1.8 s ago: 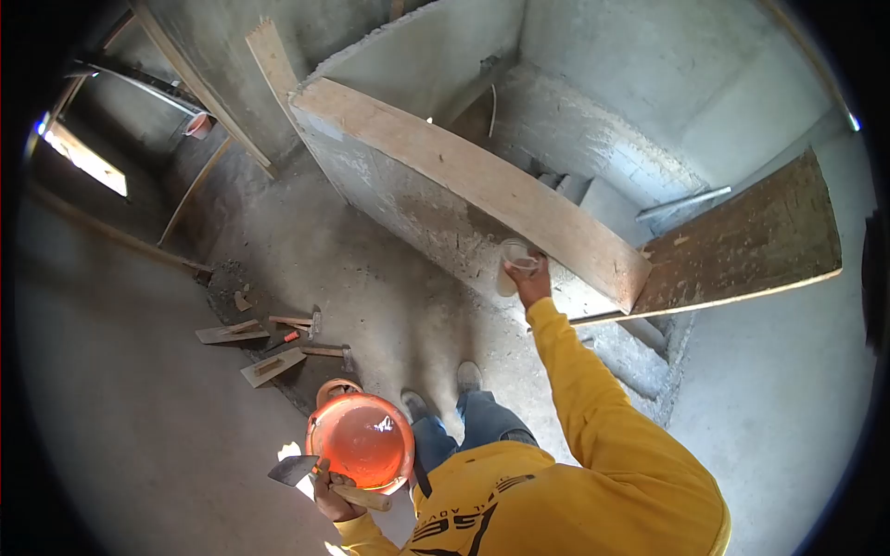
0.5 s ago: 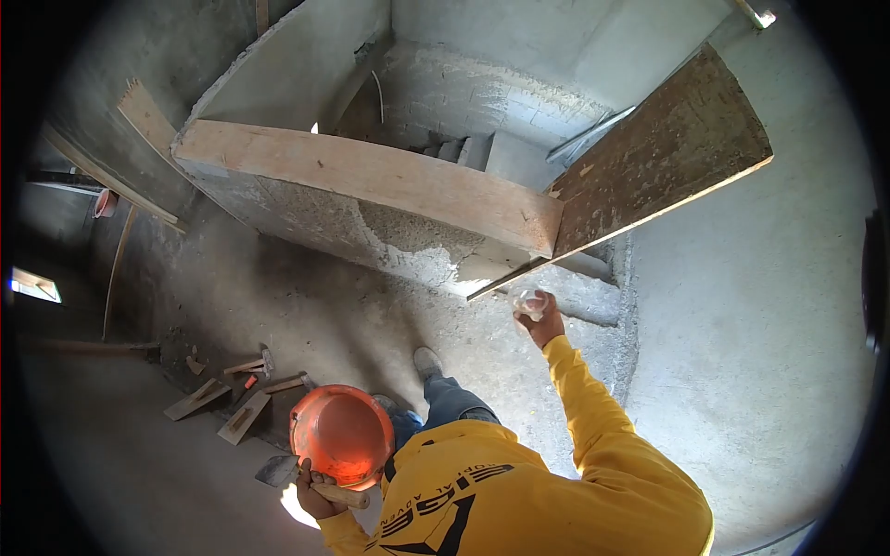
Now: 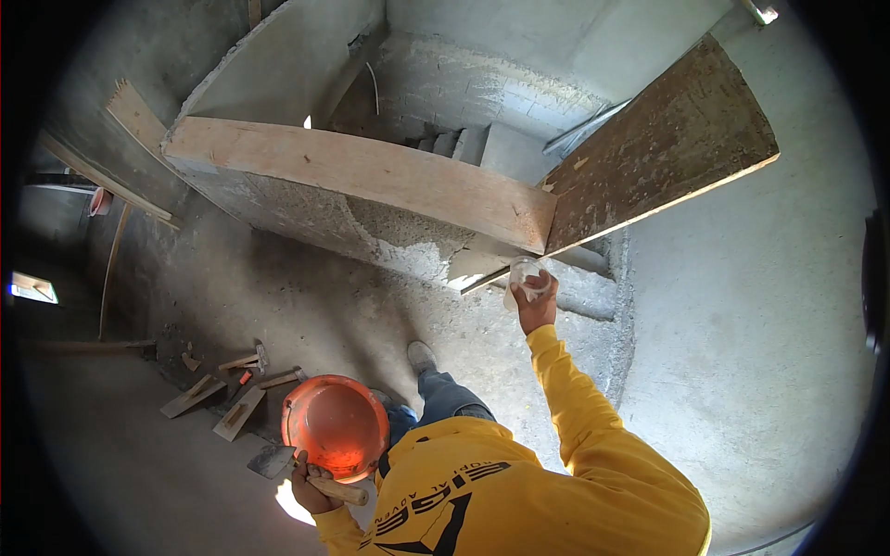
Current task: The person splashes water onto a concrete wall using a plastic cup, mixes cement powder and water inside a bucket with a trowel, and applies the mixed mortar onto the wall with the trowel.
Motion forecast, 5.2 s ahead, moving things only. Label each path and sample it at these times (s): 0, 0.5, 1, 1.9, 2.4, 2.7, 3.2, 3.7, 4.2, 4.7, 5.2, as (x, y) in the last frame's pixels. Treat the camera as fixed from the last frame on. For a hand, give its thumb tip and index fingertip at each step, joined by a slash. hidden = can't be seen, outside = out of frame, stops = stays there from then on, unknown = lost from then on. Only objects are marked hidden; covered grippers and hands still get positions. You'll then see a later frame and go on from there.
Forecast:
clear plastic cup: (528, 277) (454, 298) (412, 316) (352, 377) (327, 217) (412, 263) (305, 224) (315, 324) (258, 299) (218, 279) (246, 201)
orange bucket with yellow handle: (335, 427) (335, 429) (327, 426) (326, 404) (301, 441) (295, 465) (307, 458) (298, 405) (237, 353) (178, 341) (159, 380)
wooden-handled mason's trowel: (302, 474) (312, 472) (313, 457) (312, 430) (296, 474) (288, 503) (298, 503) (288, 434) (231, 376) (172, 360) (150, 405)
left hand: (298, 464)/(303, 451) (309, 466)/(313, 453) (313, 452)/(318, 439) (317, 429)/(327, 415) (296, 472)/(299, 460) (285, 493)/(283, 494) (293, 497)/(296, 487) (286, 427)/(290, 415) (234, 373)/(242, 359) (174, 358)/(181, 350) (149, 402)/(154, 395)
right hand: (512, 286)/(541, 271) (440, 307)/(464, 280) (396, 331)/(405, 294) (356, 388)/(344, 364) (318, 240)/(338, 213) (408, 280)/(420, 249) (287, 230)/(312, 211) (328, 341)/(321, 312) (312, 339)/(314, 327) (215, 293)/(222, 270) (243, 217)/(256, 191)

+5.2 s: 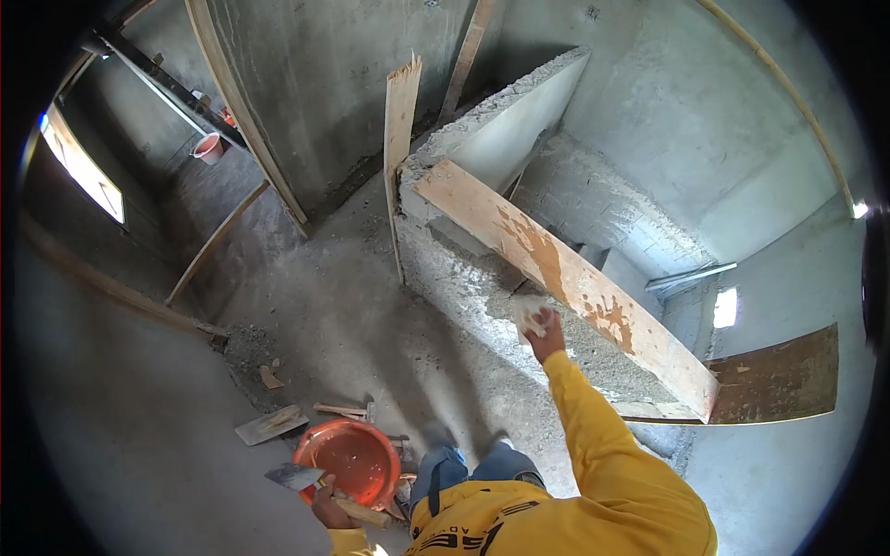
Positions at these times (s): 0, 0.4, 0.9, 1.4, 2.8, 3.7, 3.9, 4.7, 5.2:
clear plastic cup: (528, 316) (489, 326) (451, 254) (428, 235) (378, 184) (419, 215) (365, 209) (343, 275) (370, 248)
orange bucket with yellow handle: (348, 464) (349, 459) (350, 359) (347, 268) (291, 218) (295, 236) (310, 235) (353, 243) (302, 250)
wooden-handled mason's trowel: (323, 489) (311, 481) (312, 392) (308, 276) (267, 207) (259, 209) (275, 211) (308, 224) (265, 239)
left hand: (325, 486)/(330, 478) (309, 476)/(313, 470) (311, 387)/(320, 377) (312, 273)/(323, 269) (273, 204)/(282, 209) (267, 209)/(269, 210) (283, 209)/(288, 212) (311, 224)/(323, 231) (270, 239)/(279, 242)
right hand: (523, 331)/(542, 310) (476, 336)/(493, 316) (442, 264)/(461, 250) (419, 230)/(440, 232) (361, 193)/(387, 196) (403, 217)/(427, 228) (352, 219)/(374, 208) (343, 276)/(353, 274) (357, 253)/(377, 245)

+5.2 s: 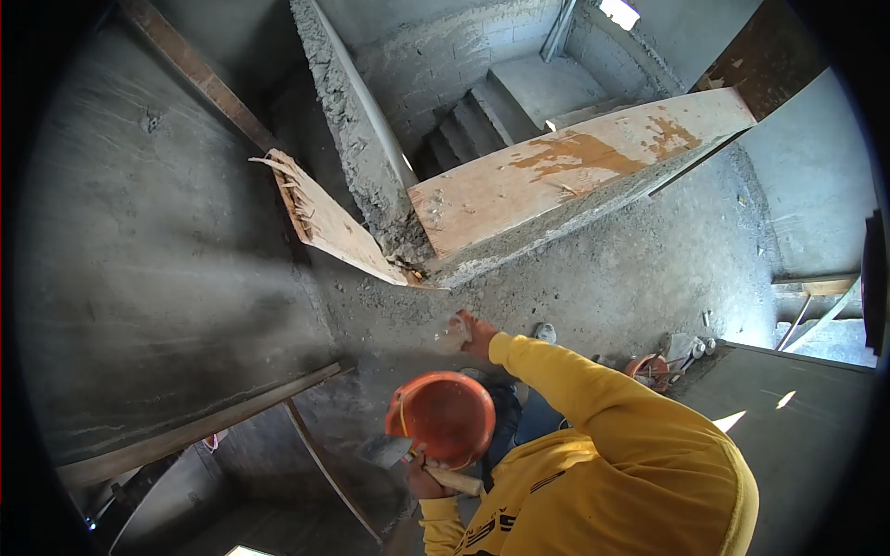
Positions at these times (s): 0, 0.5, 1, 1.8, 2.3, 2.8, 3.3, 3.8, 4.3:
clear plastic cup: (455, 331) (529, 253) (580, 264) (510, 359) (494, 363) (576, 287) (610, 217) (600, 232) (514, 322)
orange bucket with yellow handle: (441, 420) (434, 441) (481, 391) (548, 367) (562, 411) (486, 393) (456, 398) (510, 360) (529, 357)
wooden-handled mason's trowel: (414, 463) (402, 479) (441, 438) (507, 396) (513, 428) (424, 411) (402, 418) (447, 406) (481, 386)
left hand: (415, 456)/(423, 446) (407, 473)/(412, 462) (441, 430)/(453, 422) (514, 393)/(524, 386) (522, 432)/(535, 423) (430, 401)/(441, 398) (417, 410)/(417, 409) (449, 394)/(459, 390) (482, 381)/(496, 373)
right hand: (455, 349)/(453, 321) (523, 260)/(536, 245) (576, 278)/(590, 261) (513, 375)/(517, 361) (491, 390)/(496, 368) (567, 301)/(584, 287) (605, 228)/(619, 218) (593, 230)/(604, 243) (522, 337)/(524, 313)

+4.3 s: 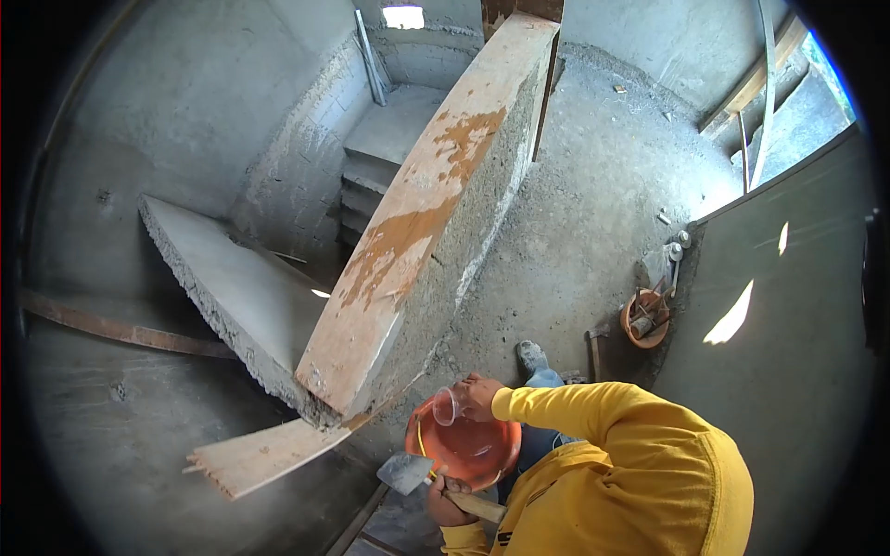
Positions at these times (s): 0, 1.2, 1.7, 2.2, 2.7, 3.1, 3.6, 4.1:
clear plastic cup: (449, 406) (431, 464) (512, 275) (551, 88) (545, 175) (525, 171) hidden hidden
orange bucket with yellow handle: (464, 439) (429, 490) (437, 473) (486, 378) (491, 346) (495, 334) (538, 312) (558, 321)
wooden-handled mason's trowel: (435, 485) (416, 529) (409, 514) (432, 463) (456, 406) (463, 384) (503, 364) (525, 370)
left hand: (434, 481)/(442, 469) (416, 523)/(420, 512) (410, 499)/(420, 492) (435, 402)/(443, 394) (447, 393)/(454, 382) (459, 377)/(469, 369) (509, 359)/(520, 351) (535, 370)/(545, 360)
right hand: (464, 413)/(454, 392) (449, 468)/(427, 447) (515, 292)/(519, 265) (554, 99)/(558, 81) (544, 176)/(556, 176) (525, 177)/(528, 174) (520, 363)/(505, 346) (514, 351)/(499, 335)

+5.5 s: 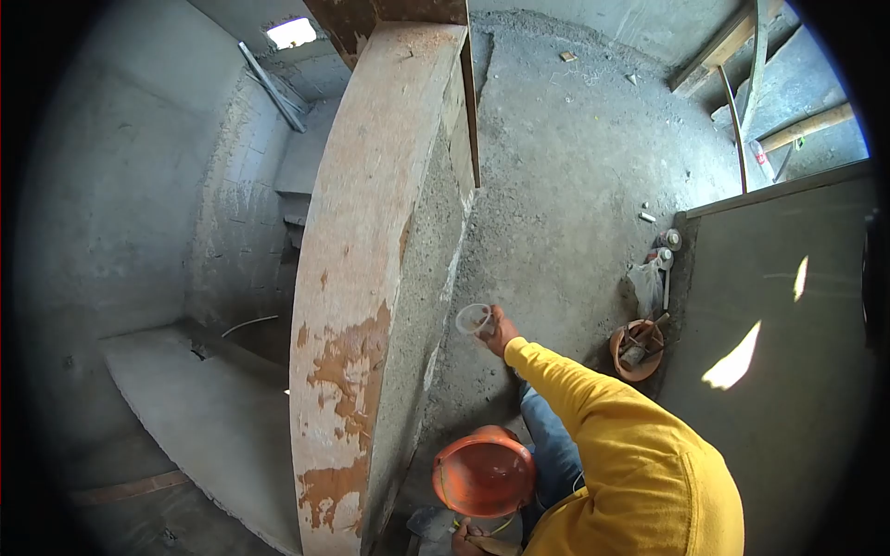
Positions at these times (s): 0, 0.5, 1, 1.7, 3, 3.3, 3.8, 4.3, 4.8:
clear plastic cup: (474, 321) (465, 276) (465, 330) (491, 526) (416, 490) (425, 495) (447, 505) (448, 515) (449, 525)
orange bucket with yellow handle: (484, 474) (477, 460) (478, 482) outside outside outside (455, 553) outside (457, 538)
wooden-handled mason's trowel: (459, 532) (452, 525) (457, 541) outside outside outside outside outside outside
left hand: (456, 525)/(462, 521) (450, 521)/(458, 514) (455, 533)/(461, 528) outside outside outside outside outside outside
right hand: (479, 330)/(487, 307) (473, 292)/(479, 267) (459, 334)/(476, 332) (486, 520)/(477, 511) (418, 493)/(420, 482) (424, 450)/(427, 440) (446, 504)/(446, 498) (460, 509)/(458, 502) (469, 528)/(465, 523)

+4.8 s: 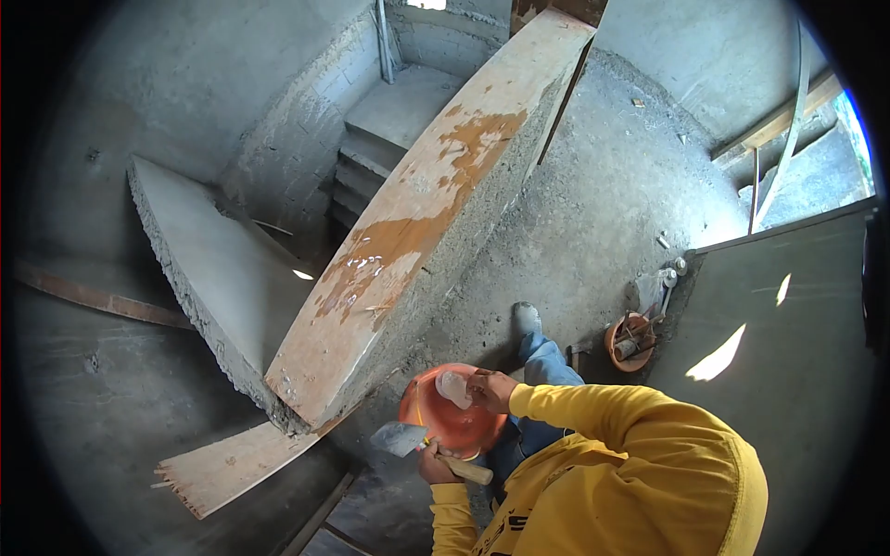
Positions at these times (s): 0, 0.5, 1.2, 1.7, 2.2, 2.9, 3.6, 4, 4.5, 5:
clear plastic cup: (453, 388) (442, 309) (497, 226) (565, 207) (569, 178) (542, 282) (606, 195) (599, 107) (583, 130) (568, 189)
orange bucket with yellow handle: (453, 411) (438, 432) (481, 374) (496, 359) (524, 320) (628, 319) (545, 329) (564, 291) (598, 268) (588, 269)
wooden-handled mason's trowel: (428, 450) (411, 473) (443, 424) (455, 399) (484, 357) (569, 362) (509, 340) (529, 333) (569, 307) (556, 308)
left hand: (431, 446)/(437, 439) (411, 465)/(415, 464) (443, 417)/(452, 415) (455, 392)/(463, 388) (486, 344)/(495, 344) (580, 361)/(589, 353) (513, 326)/(518, 319) (525, 320)/(532, 315) (569, 297)/(574, 292) (556, 299)/(564, 293)
right hand: (474, 395)/(470, 391) (451, 323)/(454, 319) (497, 235)/(503, 233) (569, 209)/(575, 214) (571, 174)/(577, 190) (543, 278)/(538, 276) (607, 200)/(611, 206) (599, 122)/(599, 123) (585, 137)/(586, 144) (577, 203)/(576, 202)

